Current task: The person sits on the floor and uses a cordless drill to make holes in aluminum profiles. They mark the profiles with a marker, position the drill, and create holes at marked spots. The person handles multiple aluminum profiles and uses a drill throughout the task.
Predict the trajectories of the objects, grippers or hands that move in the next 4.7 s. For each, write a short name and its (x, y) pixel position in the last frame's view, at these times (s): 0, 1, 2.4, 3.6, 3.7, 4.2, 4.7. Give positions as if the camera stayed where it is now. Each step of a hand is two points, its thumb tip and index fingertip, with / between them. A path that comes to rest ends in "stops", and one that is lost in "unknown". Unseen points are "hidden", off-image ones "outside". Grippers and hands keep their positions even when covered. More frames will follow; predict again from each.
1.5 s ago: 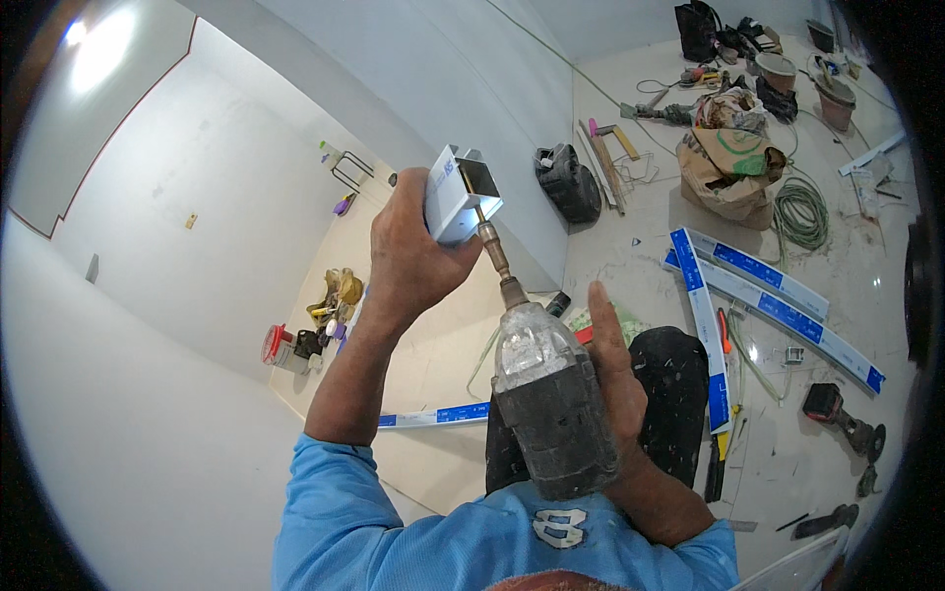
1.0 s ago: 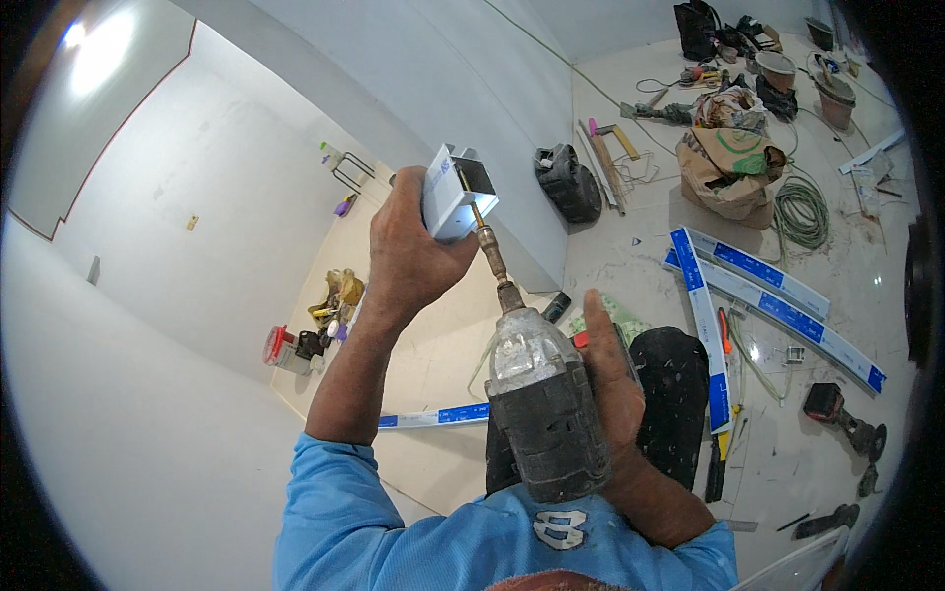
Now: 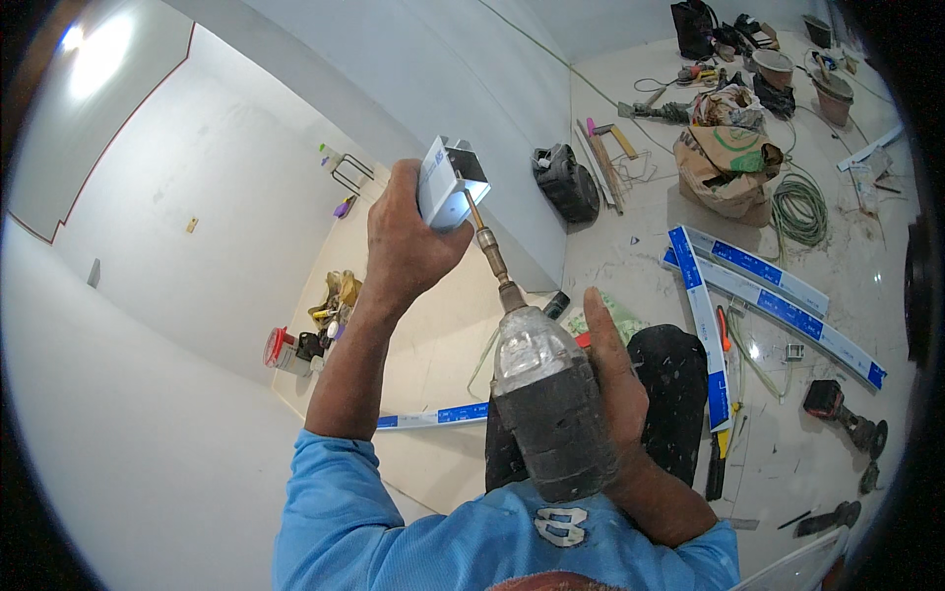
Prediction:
black and silver cordless drill: (549, 399) (557, 408) (560, 403) (786, 409) (786, 416) (785, 426) (726, 373)
long aluminum profile with blue film: (447, 186) (441, 174) (448, 168) (528, 398) stops
gold drill bit: (474, 208) (480, 212) hidden hidden hidden hidden (590, 187)
left hand: (461, 215)/(430, 176) (453, 206)/(426, 167) (453, 204)/(426, 160) (601, 358)/(591, 359) (602, 348)/(595, 350) (608, 339)/(601, 337) (583, 179)/(589, 174)
right hand: (528, 390)/(588, 296) (538, 386)/(600, 309) (542, 374)/(581, 300) (772, 405)/(795, 368) (764, 407)/(796, 387) (768, 432)/(795, 392) (676, 382)/(696, 330)

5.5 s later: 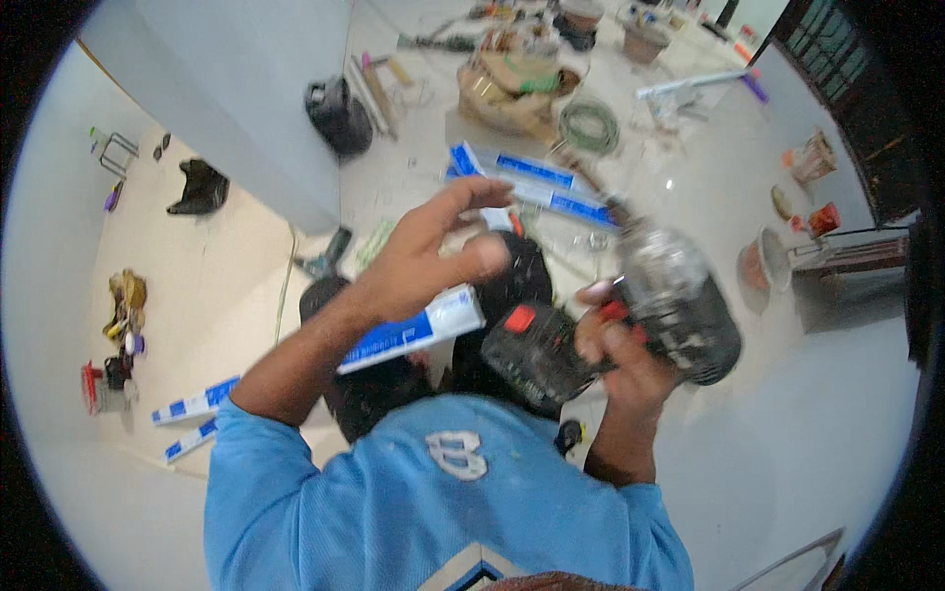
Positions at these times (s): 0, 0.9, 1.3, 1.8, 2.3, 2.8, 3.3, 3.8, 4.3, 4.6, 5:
black and silver cordless drill: (638, 318) (499, 331) (470, 312) (457, 311) (408, 374) (411, 381) (401, 375) (412, 386) (418, 385) (416, 384) (410, 384)
long aluminum profile with blue film: (376, 346) (243, 194) (244, 192) (238, 206) (274, 88) (265, 95) (263, 95) (279, 90) (283, 89) (279, 91) (274, 99)
gold drill bit: (549, 137) (358, 117) (348, 122) (340, 121) (288, 160) (277, 167) (278, 171) (292, 168) (299, 168) (295, 166) (291, 169)
left hand: (505, 265)/(500, 181) (317, 135)/(303, 82) (327, 124)/(315, 71) (328, 125)/(314, 64) (287, 143)/(268, 53) (284, 146)/(264, 56) (289, 140)/(260, 52) (305, 133)/(277, 53) (308, 139)/(280, 68) (290, 143)/(272, 75) (294, 148)/(264, 72)
right hand: (604, 331)/(608, 269) (448, 340)/(479, 244) (429, 321)/(458, 236) (417, 321)/(447, 231) (395, 366)/(394, 276) (396, 379)/(392, 281) (386, 377)/(386, 291) (384, 389)/(389, 299) (394, 370)/(400, 295) (392, 376)/(398, 297) (392, 383)/(394, 293)

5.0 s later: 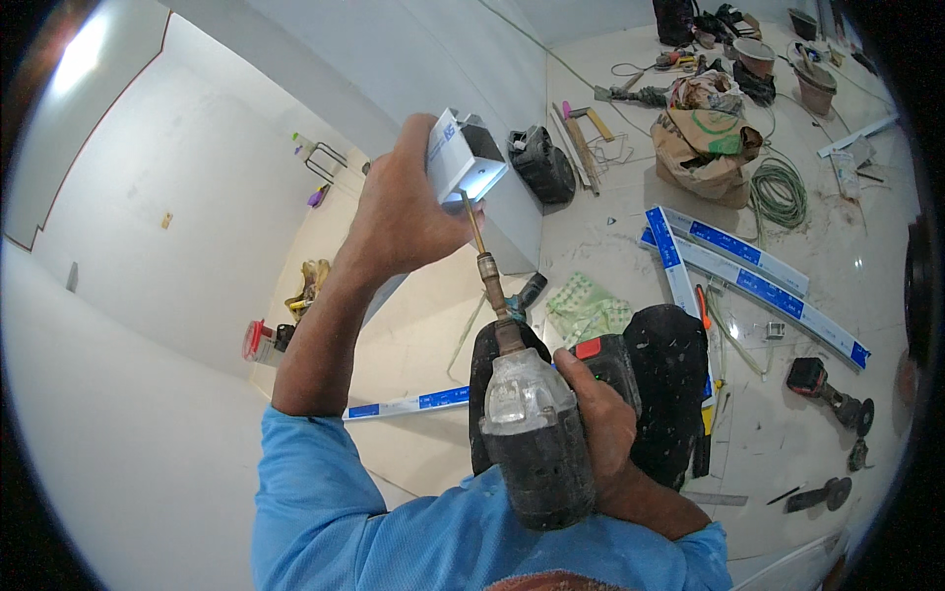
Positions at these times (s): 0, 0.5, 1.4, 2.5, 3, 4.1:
black and silver cordless drill: (536, 431) (500, 445) (500, 451) (490, 464) (494, 461) (480, 464)
long aluminum profile with blue film: (459, 161) (406, 181) (359, 205) (349, 247) (350, 252) (295, 256)
gold drill bit: (474, 225) (410, 247) (384, 265) (367, 294) (364, 290) (326, 287)
left hand: (477, 208)/(446, 138) (444, 226)/(410, 171) (387, 243)/(360, 195) (384, 273)/(351, 228) (393, 276)/(353, 226) (351, 281)/(316, 232)
right hand: (522, 426)/(549, 350) (503, 434)/(498, 359) (498, 434)/(502, 374) (494, 445)/(489, 401) (492, 443)/(498, 399) (479, 448)/(467, 396)

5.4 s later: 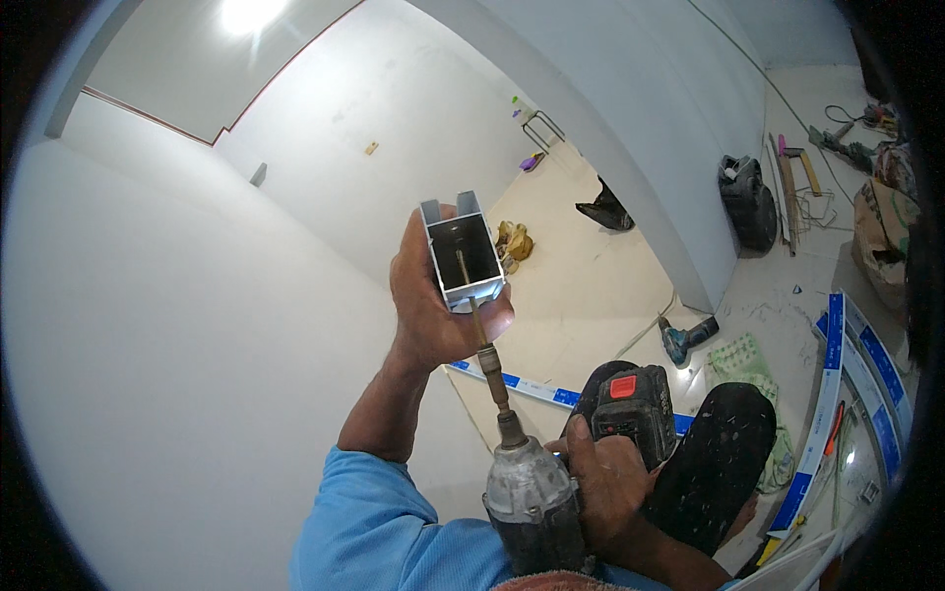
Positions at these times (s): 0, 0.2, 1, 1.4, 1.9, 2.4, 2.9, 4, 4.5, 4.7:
black and silver cordless drill: (537, 496) (540, 496) (537, 495) (542, 494) (551, 486) (612, 452) (637, 441) (657, 445) (669, 442) (674, 436)
long aluminum profile with blue film: (462, 256) (468, 258) (468, 266) (482, 274) (508, 269) (584, 224) (632, 202) (654, 195) (652, 177) (664, 182)
gold drill bit: (474, 306) (478, 302) (475, 304) (484, 303) (507, 296) (590, 265) (641, 248) (663, 251) (665, 236) (673, 237)
left hand: (502, 290)/(469, 237) (512, 294)/(474, 237) (522, 304)/(473, 246) (533, 311)/(482, 245) (562, 314)/(507, 242) (598, 265)/(576, 212) (631, 255)/(615, 193) (647, 248)/(638, 193) (651, 229)/(637, 182) (660, 236)/(645, 188)
right hand: (556, 466)/(566, 418) (554, 468)/(571, 414) (555, 472)/(564, 420) (558, 472)/(563, 418) (562, 465)/(585, 405) (621, 411)/(621, 373) (666, 413)/(681, 359) (645, 424)/(706, 372) (647, 427)/(716, 374) (629, 423)/(713, 369)

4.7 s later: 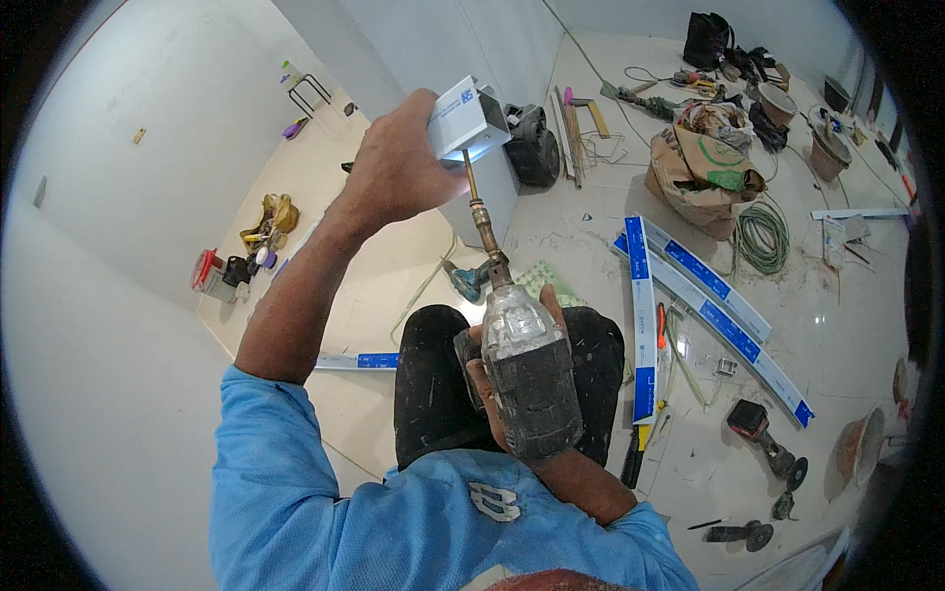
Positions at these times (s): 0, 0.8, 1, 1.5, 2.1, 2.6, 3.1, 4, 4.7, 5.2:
black and silver cordless drill: (527, 366) (510, 366) (509, 369) (528, 369) (710, 381) (690, 476) (690, 465) stops
long aluminum profile with blue film: (461, 121) (475, 126) (481, 127) (479, 126) (480, 183) (545, 220) (463, 270) (489, 281) (473, 271) (441, 268)
short aluminum profile with blue film: (644, 315) (644, 315) (644, 315) (644, 315) (644, 315) (644, 315) (644, 315) (644, 315) (644, 315) (632, 296)
gold drill bit: (470, 174) (486, 176) (489, 178) (497, 180) (500, 219) (555, 265) (576, 287) (592, 301) hidden hidden
left hand: (455, 175)/(439, 128) (469, 175)/(450, 130) (471, 178)/(453, 131) (474, 172)/(453, 128) (501, 211)/(503, 174) (541, 247)/(541, 211) (562, 271)/(558, 243) (585, 293)/(581, 265) (570, 282)/(575, 250) (564, 288)/(562, 246)
right hand: (462, 368)/(532, 296) (484, 355)/(537, 297) (494, 356)/(538, 295) (488, 353)/(489, 340) (659, 393)/(714, 358) (674, 480)/(711, 465) (688, 393)/(692, 393) (589, 310)/(586, 321) (665, 416)/(668, 419) (632, 388)/(658, 386)

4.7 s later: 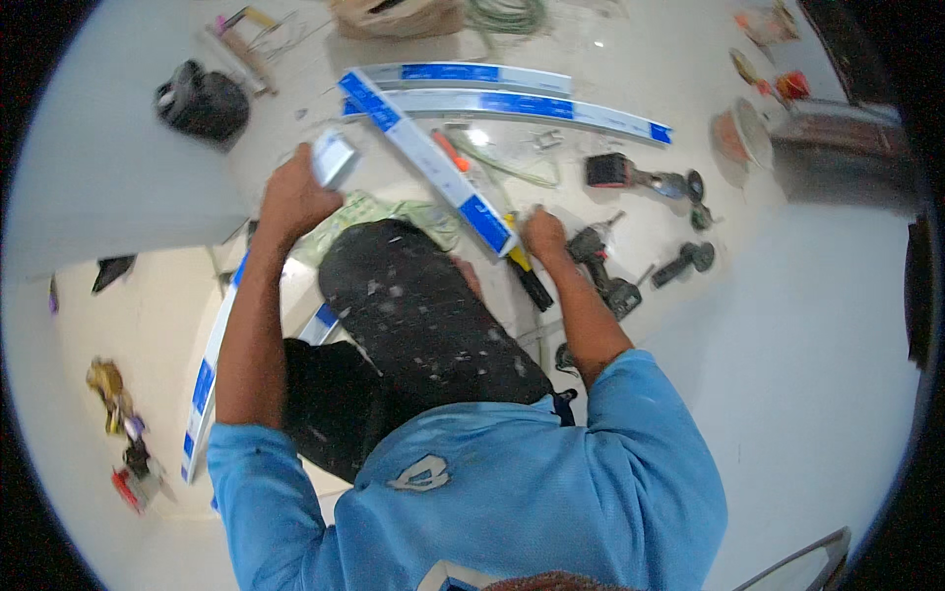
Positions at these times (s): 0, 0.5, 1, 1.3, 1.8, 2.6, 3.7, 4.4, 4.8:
long aluminum profile with blue film: (241, 278) (209, 324) (262, 383) (262, 395) (300, 361) stops
short aluminum profile with blue film: (428, 157) (403, 154) (389, 178) (331, 94) (234, 126) (260, 139) (265, 134) (258, 154) (258, 164)
left hand: (331, 198)/(312, 162) (326, 223)/(289, 181) (357, 321)/(320, 246) (390, 322)/(348, 262) (296, 208)/(321, 184) (350, 271)/(330, 205) (332, 279)/(232, 220) (313, 207)/(324, 186) (326, 218)/(333, 171)
right hand: (525, 222)/(530, 221) (473, 223)/(496, 202) (449, 211)/(455, 201) (377, 127)/(390, 130) (277, 148)/(305, 143) (280, 177)/(323, 162) (282, 184)/(319, 165) (293, 187)/(337, 170) (318, 166)/(344, 160)

